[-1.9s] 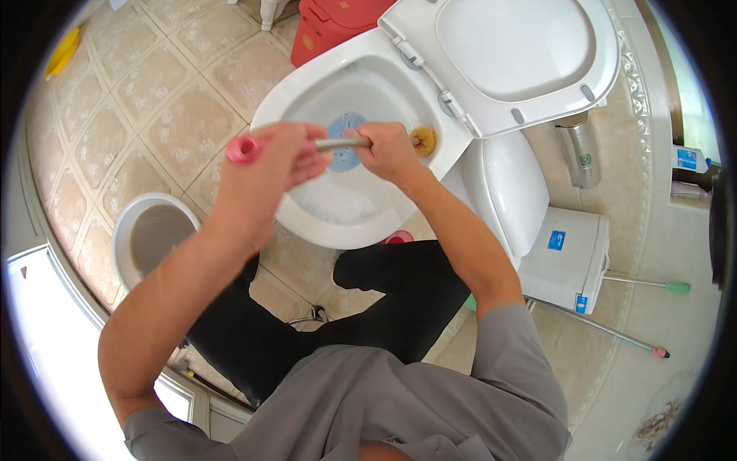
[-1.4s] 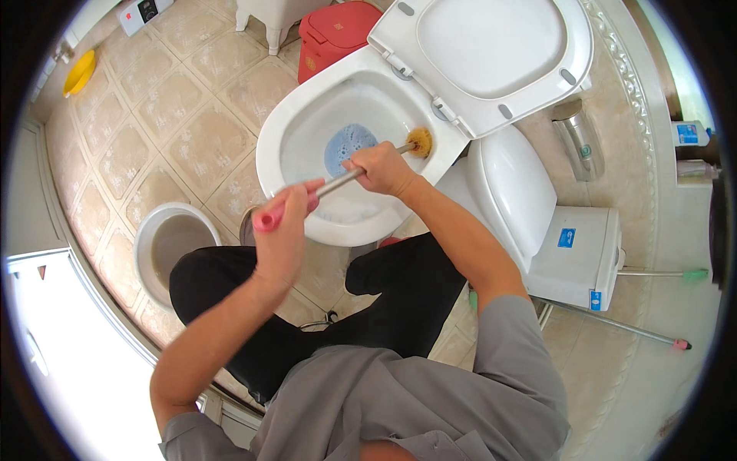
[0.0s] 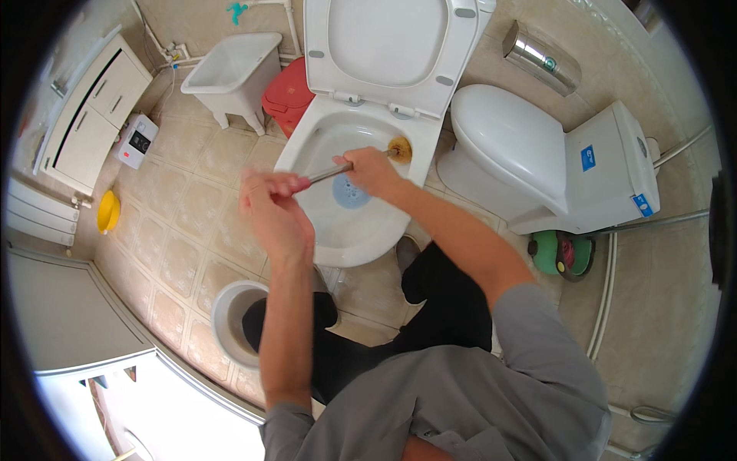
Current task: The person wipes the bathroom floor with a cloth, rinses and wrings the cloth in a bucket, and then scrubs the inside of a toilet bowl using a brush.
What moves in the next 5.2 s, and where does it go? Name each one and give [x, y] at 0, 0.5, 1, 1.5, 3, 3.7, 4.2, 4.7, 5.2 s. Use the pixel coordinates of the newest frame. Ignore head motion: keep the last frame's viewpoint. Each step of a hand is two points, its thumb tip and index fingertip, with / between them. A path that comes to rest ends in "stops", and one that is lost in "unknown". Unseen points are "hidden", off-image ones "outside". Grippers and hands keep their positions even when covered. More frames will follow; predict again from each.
toilet brush with pink grip: [346, 168] [342, 157] [347, 148] [369, 185] [309, 162] [313, 180] [315, 184] [305, 200] [297, 210]
left hand: [246, 170]/[272, 196] [231, 145]/[248, 182] [276, 132]/[271, 177] [392, 249]/[370, 262] [187, 148]/[200, 175] [196, 157]/[206, 174] [197, 169]/[208, 183] [174, 171]/[180, 188] [175, 167]/[181, 188]
right hand: [340, 169]/[348, 173] [334, 166]/[343, 167] [336, 152]/[347, 160] [351, 180]/[363, 182] [318, 171]/[336, 168] [329, 184]/[338, 186] [331, 189]/[333, 189] [313, 206]/[320, 206] [316, 212]/[314, 208]

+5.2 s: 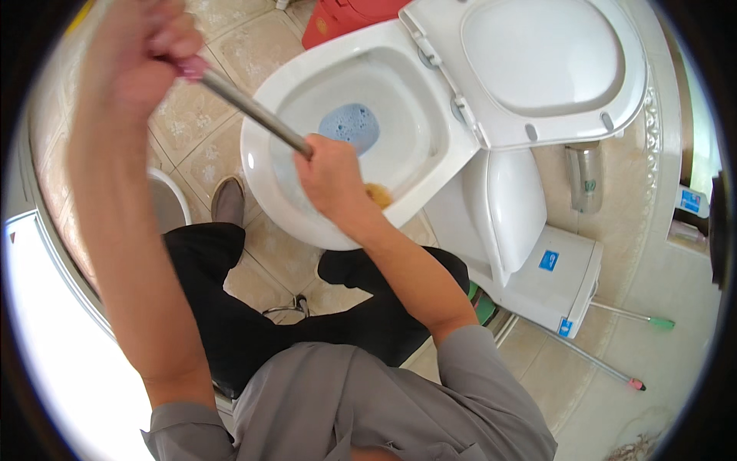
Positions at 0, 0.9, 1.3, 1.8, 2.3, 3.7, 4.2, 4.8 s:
toilet brush with pink grip: [302, 146] [461, 105] [455, 120] [462, 162] [446, 175] [423, 252] [400, 272] [402, 260]
left hand: outside/[158, 6] [288, 2]/[299, 2] [305, 5]/[317, 6] [306, 13]/[317, 14] [282, 19]/[301, 18] [290, 25]/[306, 21] [417, 219]/[402, 207] [403, 277]/[404, 264]
right hand: [307, 149]/[304, 142] [442, 86]/[435, 108] [472, 92]/[458, 116] [515, 121]/[511, 146] [494, 140]/[491, 163] [454, 232]/[426, 254] [400, 283]/[392, 287] [476, 348]/[480, 313]

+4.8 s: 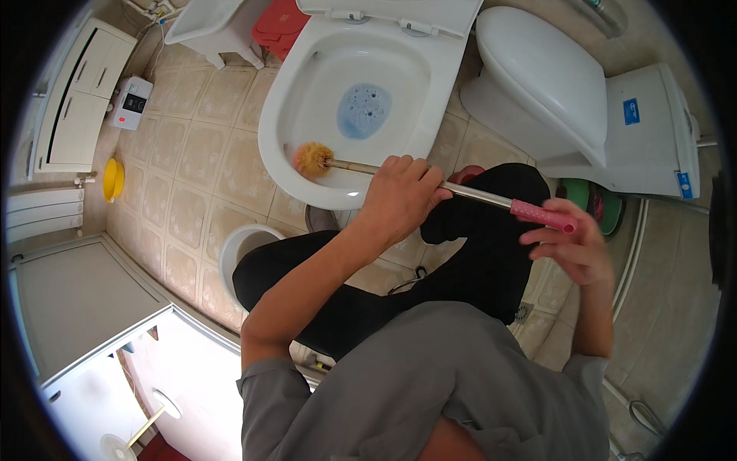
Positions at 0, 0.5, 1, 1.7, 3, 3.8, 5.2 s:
toilet brush with pink grip: [420, 180] [394, 198] [392, 175] [393, 164] [351, 87] [359, 93] [402, 188]
left hand: [444, 198]/[435, 185] [414, 217]/[398, 198] [418, 193]/[398, 178] [414, 163]/[397, 170] [383, 78]/[362, 95] [384, 88]/[366, 105] [204, 106]/[209, 101]
right hand: [553, 243]/[541, 198] [471, 243]/[464, 231] [476, 214]/[470, 192] [475, 198]/[465, 177] [428, 32]/[429, 24] [439, 59]/[441, 37] [497, 245]/[479, 217]

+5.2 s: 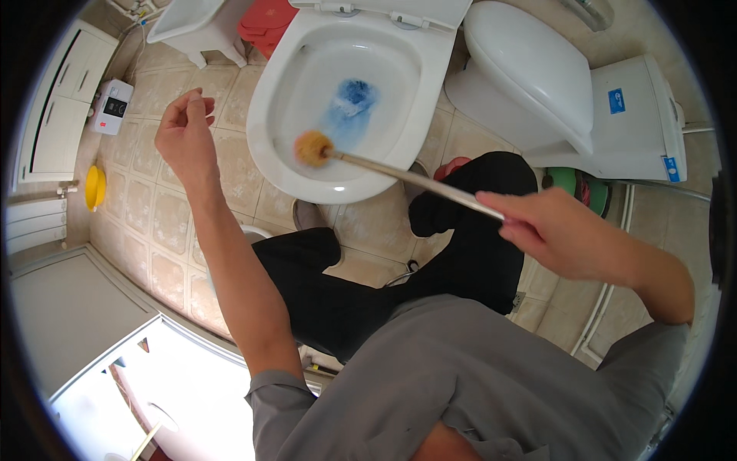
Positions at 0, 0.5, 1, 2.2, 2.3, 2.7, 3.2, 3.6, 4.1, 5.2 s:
toilet brush with pink grip: [409, 177] [396, 192] [408, 188] [402, 85] [395, 70] [397, 59] [414, 105] [430, 118] [404, 120] [435, 126]
left hand: [194, 95]/[199, 91] [199, 96]/[204, 92] [210, 86]/[216, 83] [330, 96]/[337, 84] [349, 100]/[356, 87] [314, 81]/[320, 70] [213, 85]/[209, 73] [219, 76]/[213, 62] [208, 79]/[204, 65] [206, 108]/[203, 96]
right hand: [507, 232]/[487, 204] [478, 248]/[457, 218] [503, 232]/[475, 205] [460, 59]/[444, 60] [449, 34]/[444, 45] outside/[469, 20] [479, 38]/[491, 52] [497, 59]/[504, 73] [494, 83]/[498, 105] [534, 61]/[539, 96]

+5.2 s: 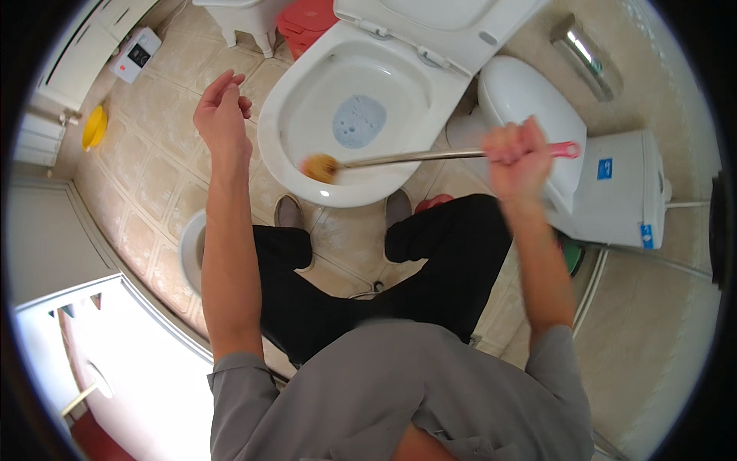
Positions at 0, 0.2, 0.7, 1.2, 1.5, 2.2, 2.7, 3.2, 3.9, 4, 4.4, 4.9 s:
toilet brush with pink grip: [432, 156] [460, 102] [400, 80] [420, 81] [426, 103] [433, 122] [421, 87] [347, 116] [315, 141] [306, 145] [326, 129] [328, 125]
left hand: [233, 82]/[233, 70] [232, 79]/[235, 67] [228, 69]/[230, 56] [232, 68]/[235, 55] [247, 69]/[250, 56] [256, 75]/[260, 62] [267, 71]/[271, 60] [316, 70]/[351, 96] [203, 147]/[237, 163] [176, 137]/[210, 173] [222, 104]/[238, 150] [258, 110]/[260, 157]
right hand: [533, 117]/[529, 148] [523, 17]/[541, 48] [431, 19]/[446, 47] [467, 18]/[485, 59] [482, 117]/[486, 144] [454, 186]/[469, 188] [473, 70]/[467, 95] [316, 118]/[325, 114] [301, 140]/[318, 154] [301, 143]/[316, 158] [322, 132]/[331, 138] [320, 133]/[324, 140]

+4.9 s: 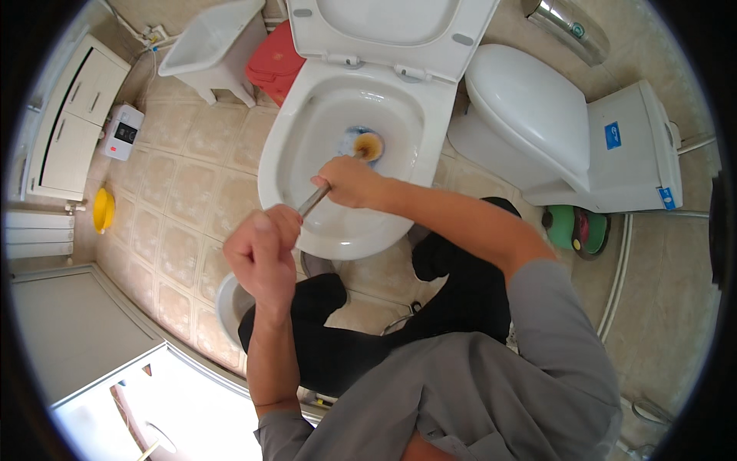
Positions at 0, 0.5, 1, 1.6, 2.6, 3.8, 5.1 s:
toilet brush with pink grip: [325, 188] [312, 192] [307, 198] [314, 196] [316, 178] [323, 157] [306, 182]
left hand: [249, 216]/[266, 256] [251, 241]/[261, 276] [256, 254]/[269, 286] [265, 249]/[284, 282] [262, 231]/[280, 267] [265, 176]/[276, 220] [255, 243]/[240, 277]
right hand: [321, 187]/[327, 191] [297, 205]/[298, 204] [297, 204]/[302, 204] [297, 206]/[297, 205] [300, 194]/[302, 194] [306, 167]/[307, 169] [276, 201]/[286, 201]

